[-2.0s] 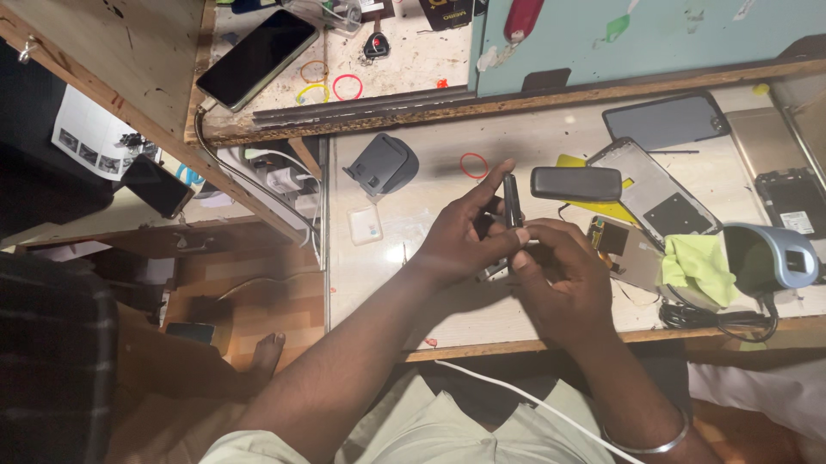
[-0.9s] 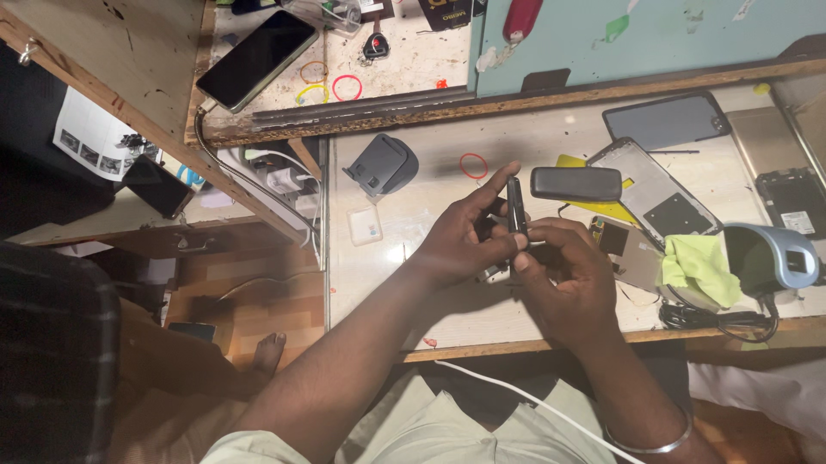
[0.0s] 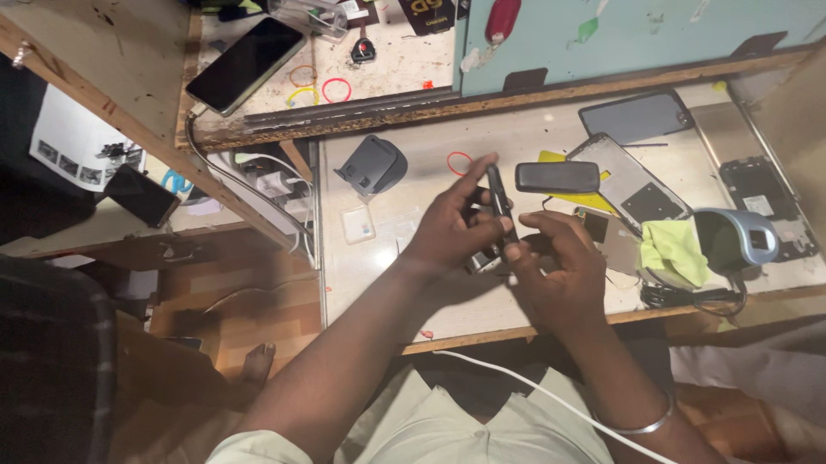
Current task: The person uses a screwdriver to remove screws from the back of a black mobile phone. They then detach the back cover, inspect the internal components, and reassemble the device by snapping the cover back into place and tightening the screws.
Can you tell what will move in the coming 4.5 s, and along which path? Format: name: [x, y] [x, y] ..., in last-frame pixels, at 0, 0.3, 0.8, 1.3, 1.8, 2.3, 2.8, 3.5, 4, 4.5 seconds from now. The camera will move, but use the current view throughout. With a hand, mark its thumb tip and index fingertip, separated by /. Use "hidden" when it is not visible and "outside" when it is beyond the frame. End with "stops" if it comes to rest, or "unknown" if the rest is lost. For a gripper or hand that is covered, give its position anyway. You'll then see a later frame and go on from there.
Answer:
black mobile phone: [501, 206] [492, 195] [505, 199] [513, 214] [520, 231] [509, 217] [507, 213] [505, 208] stops
left hand: [505, 230]/[496, 161] [495, 205]/[476, 145] [507, 212]/[489, 150] [508, 209]/[497, 197] [518, 210]/[513, 200] [509, 215]/[500, 180] [508, 216]/[497, 161] [505, 218]/[491, 156] [505, 218]/[487, 154] [509, 220]/[495, 154]
right hand: [513, 249]/[525, 221] [590, 311]/[618, 292] [692, 347]/[707, 345] [545, 240]/[555, 241] [543, 245]/[556, 243] [539, 244]/[550, 243] stops

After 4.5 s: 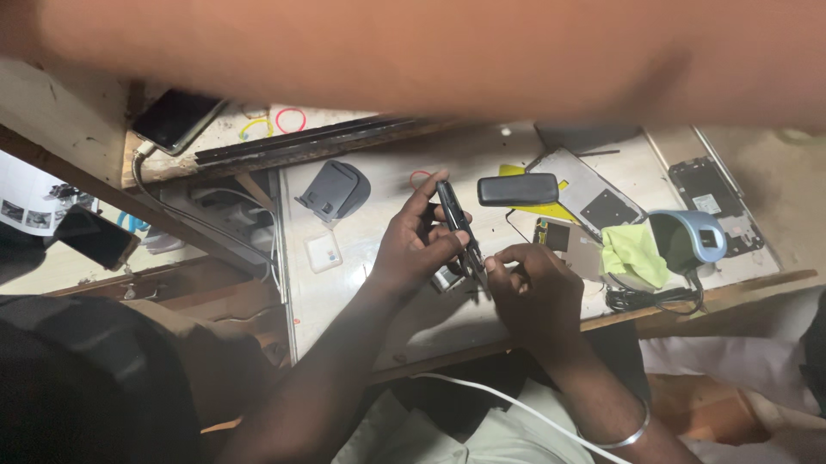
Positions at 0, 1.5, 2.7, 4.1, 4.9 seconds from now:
right hand: [492, 262]/[502, 261] [563, 317]/[577, 282] [593, 294]/[601, 278] [539, 220]/[543, 222] [484, 254]/[507, 232]

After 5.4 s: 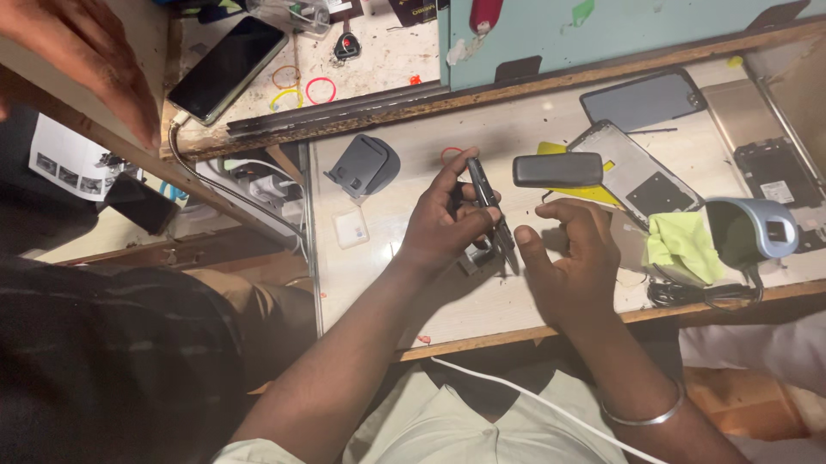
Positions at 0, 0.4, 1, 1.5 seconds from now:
right hand: [520, 231]/[542, 213] [518, 230]/[541, 213] [522, 231]/[542, 215] [630, 255]/[652, 258]

